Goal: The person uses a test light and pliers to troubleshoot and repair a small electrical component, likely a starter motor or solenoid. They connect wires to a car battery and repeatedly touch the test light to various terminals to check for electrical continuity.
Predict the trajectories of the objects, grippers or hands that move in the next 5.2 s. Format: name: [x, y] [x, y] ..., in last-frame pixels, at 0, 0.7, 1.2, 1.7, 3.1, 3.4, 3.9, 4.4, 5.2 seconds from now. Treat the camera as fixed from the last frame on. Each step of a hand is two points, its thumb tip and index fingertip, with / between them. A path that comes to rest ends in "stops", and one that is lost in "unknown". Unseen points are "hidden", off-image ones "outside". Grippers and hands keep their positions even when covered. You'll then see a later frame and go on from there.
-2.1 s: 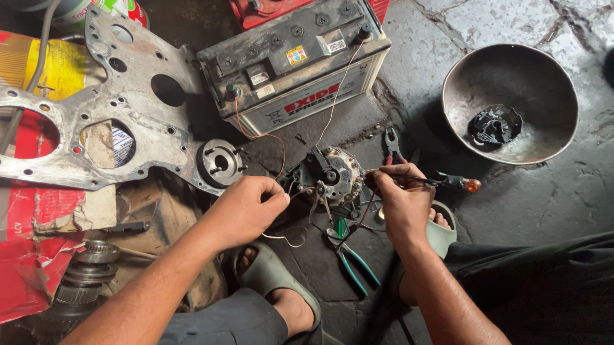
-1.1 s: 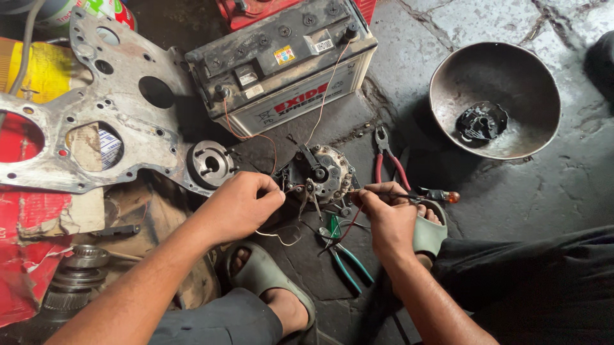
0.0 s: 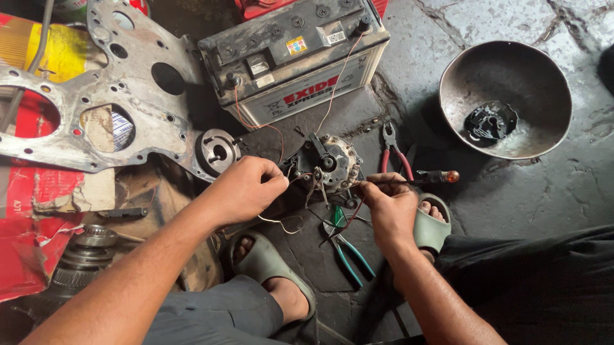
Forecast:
test light with amber bulb: [434, 177] [438, 173] [445, 176] [377, 221] [417, 219] [382, 244] [370, 236] [370, 193] [446, 197]
white wire lead: [284, 187] [283, 192] [289, 197] [293, 196] [300, 204] [302, 205] [302, 203] [294, 237] [294, 237]
left hand: [283, 182]/[275, 190] [285, 190]/[273, 201] [291, 197]/[284, 201] [291, 195]/[286, 200] [299, 198]/[298, 205] [300, 199]/[297, 209] [300, 198]/[298, 205] stops
right hand: [367, 182]/[369, 178] [370, 178]/[371, 173] [375, 171]/[376, 165] [323, 193]/[321, 181] [344, 192]/[343, 186] [334, 206]/[330, 195] [329, 200]/[328, 191] [317, 168]/[320, 158] [367, 163]/[367, 157]

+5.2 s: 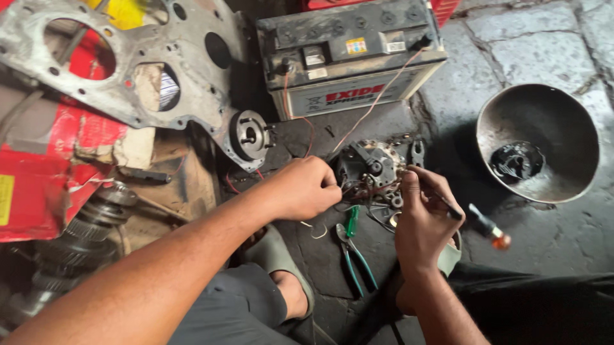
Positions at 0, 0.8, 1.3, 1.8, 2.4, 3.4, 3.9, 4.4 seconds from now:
test light with amber bulb: [485, 224] [474, 192] [461, 197] [475, 190] [488, 177] [504, 160] [500, 153] [503, 151]
white wire lead: [319, 233] [331, 194] [328, 193] [326, 193] [301, 185] [283, 222] [328, 231] [286, 228]
left hand: [335, 193]/[329, 199] [329, 193]/[319, 195] [325, 193]/[313, 197] [323, 194]/[312, 197] [297, 183]/[295, 179] [281, 193]/[277, 188] [317, 210]/[318, 207] [271, 232]/[269, 225]
right hand: [409, 175]/[410, 169] [395, 173]/[395, 165] [388, 175]/[388, 167] [403, 165]/[401, 158] [415, 162]/[413, 158] [433, 150]/[431, 147] stops

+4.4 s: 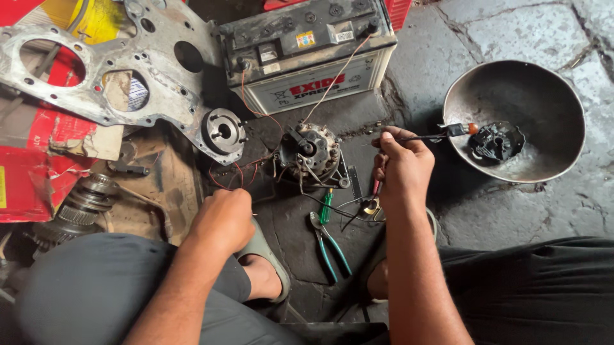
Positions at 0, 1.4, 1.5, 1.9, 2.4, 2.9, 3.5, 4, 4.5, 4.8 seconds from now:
test light with amber bulb: [456, 129] [467, 102] [410, 132] [386, 151] [403, 138] [396, 123] [421, 90] [424, 87] [420, 91] [417, 94]
white wire lead: [254, 215] [366, 222] [371, 220] [367, 220] [397, 219] [353, 210] [332, 211] [314, 200] stops
left hand: [239, 218]/[239, 212] [356, 217]/[362, 221] [365, 223]/[370, 223] [386, 231]/[390, 226] [396, 229]/[400, 223] [392, 225]/[395, 225] [377, 217]/[382, 222] [349, 200]/[352, 205] [354, 191]/[362, 200] [355, 187]/[362, 197]
right hand: [387, 133]/[385, 129] [394, 189]/[395, 185] [374, 202]/[381, 201] [382, 210]/[387, 205] [388, 197]/[394, 186] [393, 195]/[395, 190] [396, 159]/[402, 153] stops

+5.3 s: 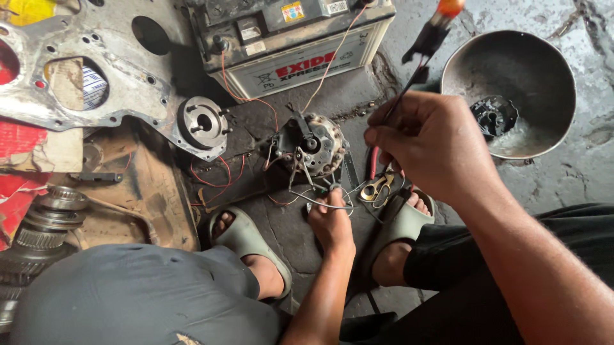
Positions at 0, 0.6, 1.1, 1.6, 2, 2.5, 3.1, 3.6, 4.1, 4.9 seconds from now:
test light with amber bulb: [431, 38] [401, 25] [346, 83] [311, 94] [287, 100] [292, 93] [300, 72] [348, 30] [368, 106] [359, 148]
alternator: [309, 147] [308, 147] [288, 156] [281, 154] [275, 151] [281, 165] [280, 163] [296, 151] stops
white wire lead: [331, 198] [335, 205] [326, 206] [329, 201] [331, 206] [338, 207] [330, 207] [265, 163] stops
left hand: [334, 174]/[338, 194] [321, 178]/[334, 195] [325, 176]/[336, 196] [328, 175]/[339, 183] [333, 186]/[338, 177] [338, 183]/[343, 176] [338, 174]/[343, 192] [303, 198]/[302, 196] [261, 149]/[252, 150] [254, 189]/[239, 151]
right hand: [370, 137]/[370, 129] [340, 126]/[343, 120] [296, 144]/[292, 137] [279, 150]/[277, 142] [269, 159]/[267, 149] [275, 151]/[270, 139] [275, 148]/[273, 139] [297, 124]/[296, 122] [299, 138]/[302, 133] [292, 153]/[294, 147]

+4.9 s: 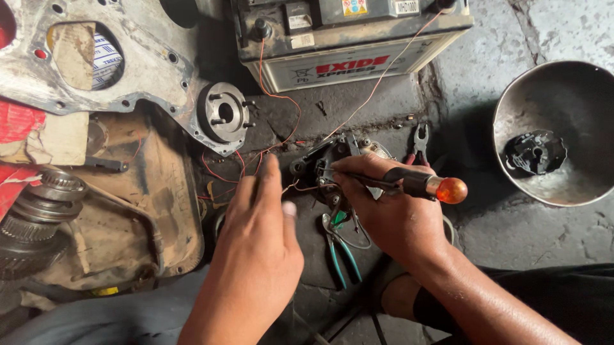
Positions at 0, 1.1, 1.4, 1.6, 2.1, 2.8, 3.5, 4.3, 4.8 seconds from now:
test light with amber bulb: [416, 184] [407, 179] [406, 179] [406, 178] [409, 176] [411, 173] [408, 174] [411, 173] [400, 187]
white wire lead: [299, 188] [306, 190] [307, 190] [307, 190] [311, 198] [307, 188] stops
left hand: [285, 209]/[272, 161] [307, 195]/[302, 203] [309, 193]/[301, 211] [309, 191]/[305, 201] [306, 183]/[294, 203] [303, 188]/[299, 188] [312, 194]/[311, 199] stops

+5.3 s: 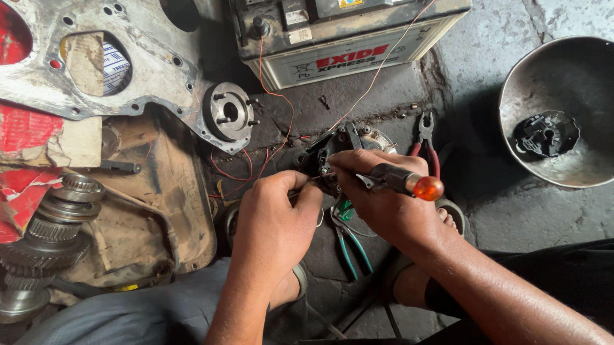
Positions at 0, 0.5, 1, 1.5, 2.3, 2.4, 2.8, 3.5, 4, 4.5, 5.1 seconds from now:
test light with amber bulb: [398, 179] [404, 177] [406, 179] [407, 179] [401, 167] [405, 155] [386, 193] [417, 143] [385, 184] [400, 164] [414, 135]

